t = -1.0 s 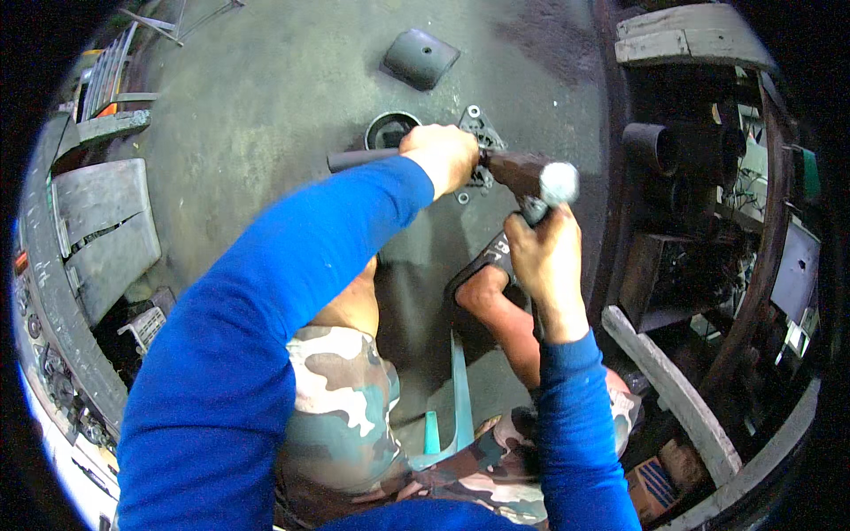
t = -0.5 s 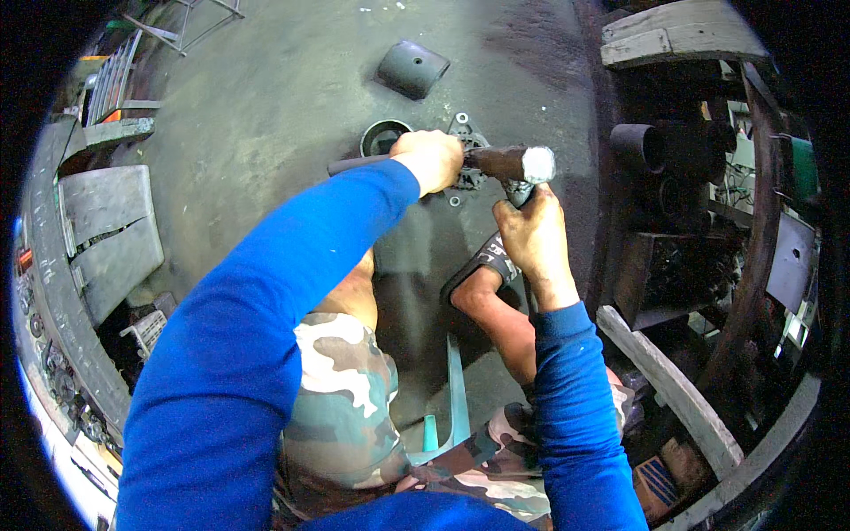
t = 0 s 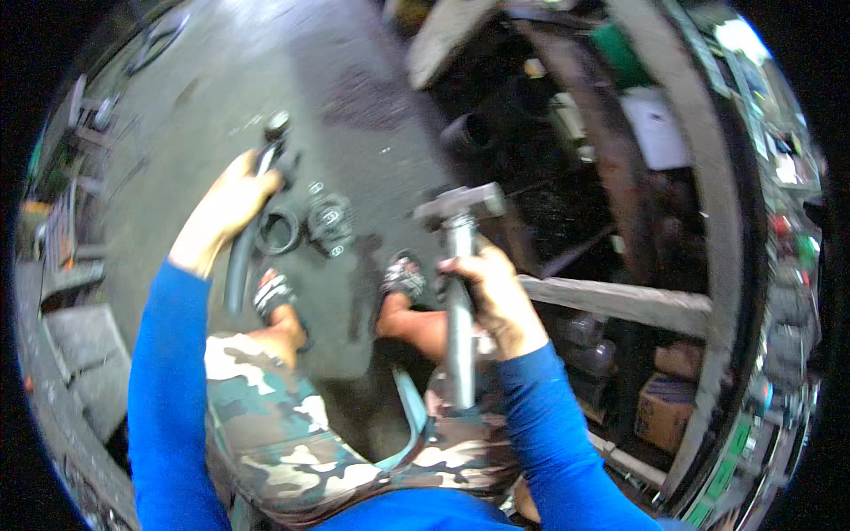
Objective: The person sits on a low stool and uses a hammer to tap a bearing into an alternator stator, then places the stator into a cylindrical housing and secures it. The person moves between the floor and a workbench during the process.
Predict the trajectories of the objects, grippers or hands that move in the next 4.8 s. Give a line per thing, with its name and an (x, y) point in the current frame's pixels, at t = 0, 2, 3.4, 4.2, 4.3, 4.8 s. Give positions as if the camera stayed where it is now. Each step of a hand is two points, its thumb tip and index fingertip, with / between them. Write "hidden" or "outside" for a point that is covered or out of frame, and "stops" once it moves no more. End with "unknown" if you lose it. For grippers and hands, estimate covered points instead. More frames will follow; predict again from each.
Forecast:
small sledgehammer with square head and metal handle: (460, 259) (797, 357) hidden hidden hidden hidden
ball-peen hammer with dark handle: (255, 199) (769, 311) hidden hidden hidden hidden
grey alternator housing with rotor: (329, 220) (329, 220) (342, 210) (364, 282) (379, 298) (407, 316)
left hand: (282, 182)/(280, 166) (396, 343)/(373, 302) (363, 333)/(346, 295) (319, 253)/(360, 248) (335, 269)/(372, 264) (354, 275)/(393, 275)
right hand: (447, 263)/(447, 242) (793, 356)/(800, 350) (327, 218)/(364, 178) (443, 216)/(396, 225) (455, 226)/(404, 240) (455, 257)/(431, 266)

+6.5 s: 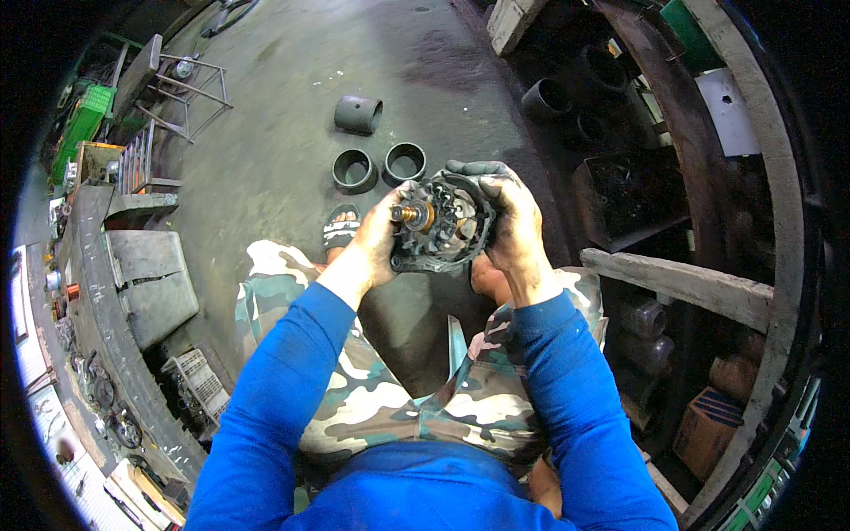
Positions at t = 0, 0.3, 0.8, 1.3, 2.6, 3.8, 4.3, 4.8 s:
grey alternator housing with rotor: (442, 222) (436, 212) (431, 219) (438, 207) (425, 219) (428, 208) (432, 205) (426, 199)
left hand: (401, 182)/(431, 191) (389, 180)/(415, 180) (399, 189)/(429, 197) (418, 193)/(396, 176) (390, 177)/(405, 202) (380, 172)/(405, 197) (377, 168)/(392, 186) (373, 162)/(408, 178)
right hand: (490, 180)/(464, 167) (478, 170)/(455, 165) (464, 178)/(468, 189) (487, 173)/(475, 176) (468, 174)/(461, 191) (479, 171)/(469, 193) (485, 170)/(479, 209) (483, 171)/(478, 187)

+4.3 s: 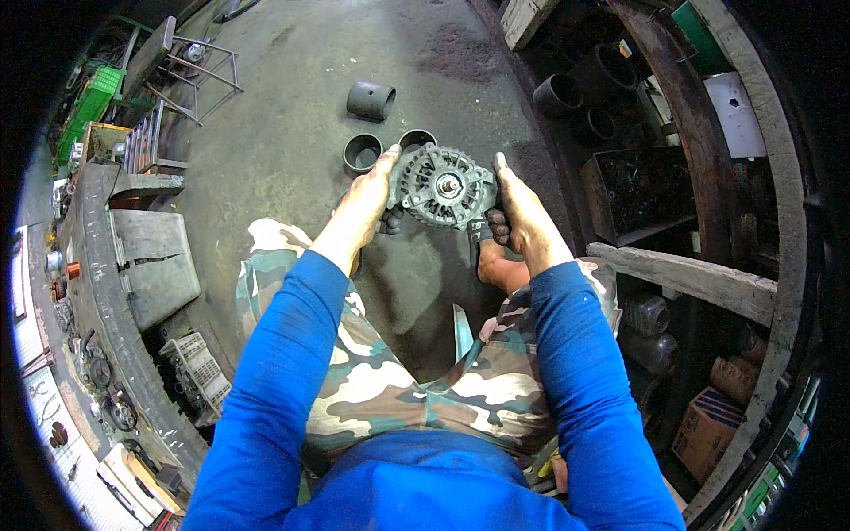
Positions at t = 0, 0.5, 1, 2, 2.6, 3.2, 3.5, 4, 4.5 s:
grey alternator housing with rotor: (445, 186) (438, 180) (423, 204) hidden hidden hidden hidden hidden hidden
left hand: (391, 146)/(404, 167) (387, 139)/(420, 159) (376, 178)/(383, 150) unknown
right hand: (498, 153)/(492, 192) (497, 153)/(490, 170) (471, 188)/(454, 203) unknown

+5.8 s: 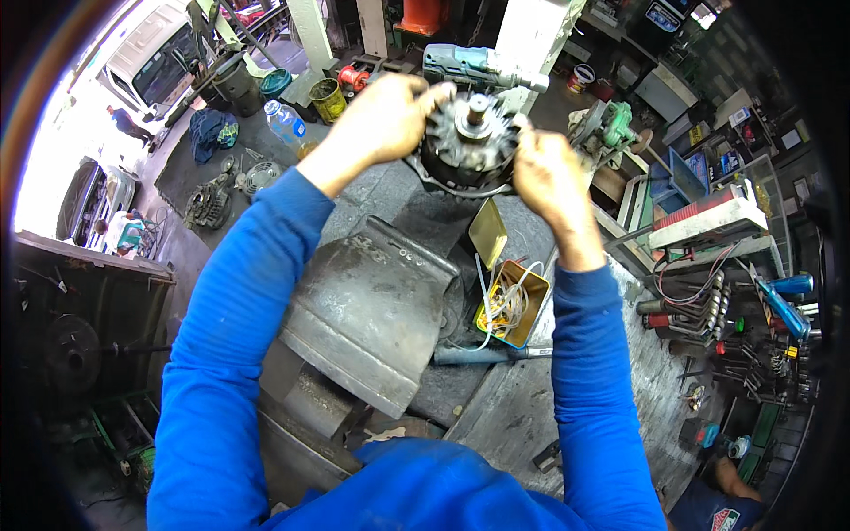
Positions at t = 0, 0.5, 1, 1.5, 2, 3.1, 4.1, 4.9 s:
grey alternator housing with rotor: (469, 141) (462, 180) (463, 185) (455, 184) (469, 129) (456, 173) (507, 218) (477, 182)
left hand: (452, 97)/(426, 109) (449, 134)/(428, 146) (450, 145)/(427, 150) (450, 129)/(424, 138) (448, 80)/(422, 93) (409, 149)/(404, 161) (458, 180)/(449, 205) (431, 156)/(422, 173)
right hand: (508, 134)/(519, 154) (499, 156)/(507, 184) (493, 172)/(498, 195) (492, 158)/(501, 185) (517, 128)/(523, 155) (509, 180)/(500, 196) (580, 216)/(560, 239) (544, 186)/(532, 203)

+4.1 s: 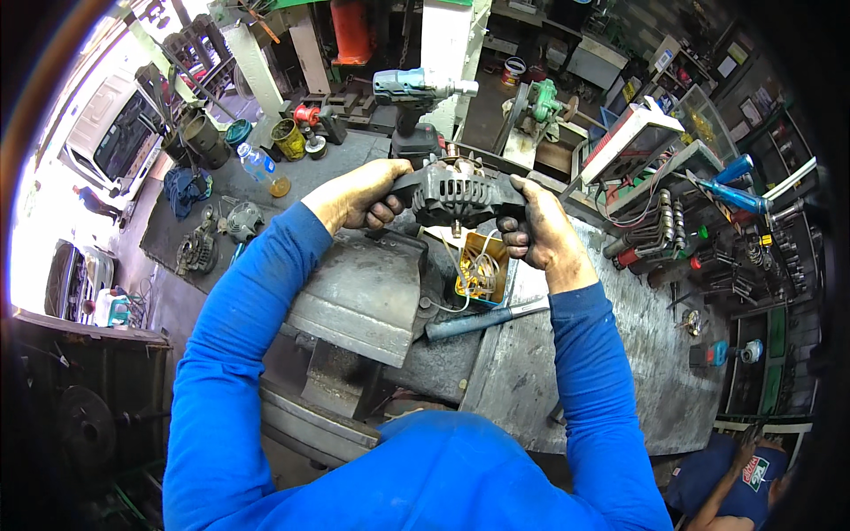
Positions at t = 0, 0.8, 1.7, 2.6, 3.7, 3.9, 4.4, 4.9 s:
grey alternator housing with rotor: (456, 192) (425, 172) (413, 176) (406, 193) (410, 170) (412, 120) (411, 156) (410, 180)
left hand: (409, 173)/(406, 194) (383, 160)/(379, 175) (372, 164)/(366, 176) (376, 158)/(365, 153) (394, 134)/(370, 161) (380, 77)/(375, 101) (387, 126)/(386, 127) (390, 148)/(373, 171)
right hand: (515, 174)/(504, 198) (481, 161)/(475, 178) (461, 167)/(453, 180) (446, 173)/(443, 177) (437, 143)/(453, 169) (448, 105)/(466, 126) (437, 128)/(459, 155) (433, 153)/(449, 178)

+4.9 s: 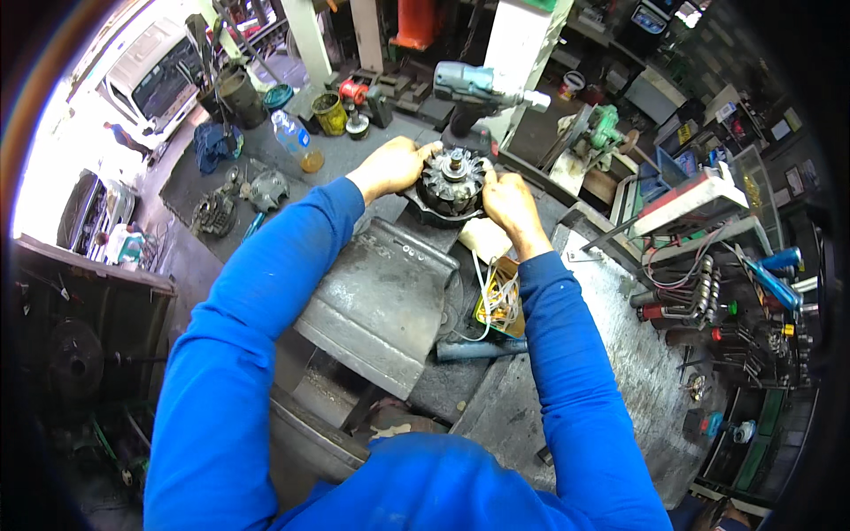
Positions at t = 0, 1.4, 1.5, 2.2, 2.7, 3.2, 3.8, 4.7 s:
grey alternator housing with rotor: (452, 185) (582, 396) (563, 407) (505, 419) (493, 400) (479, 396) (483, 411) (447, 493)
left hand: (437, 146)/(414, 166) (568, 398)/(556, 405) (548, 405)/(536, 414) (470, 421)/(501, 428) (462, 393)/(486, 410) (444, 388)/(454, 391) (461, 423)/(469, 420) (421, 515)/(425, 497)
right hand: (482, 162)/(493, 190) (633, 357)/(608, 371) (617, 370)/(598, 383) (537, 376)/(536, 395) (527, 374)/(517, 381) (513, 372)/(511, 391) (508, 376)/(496, 380) (470, 466)/(463, 454)

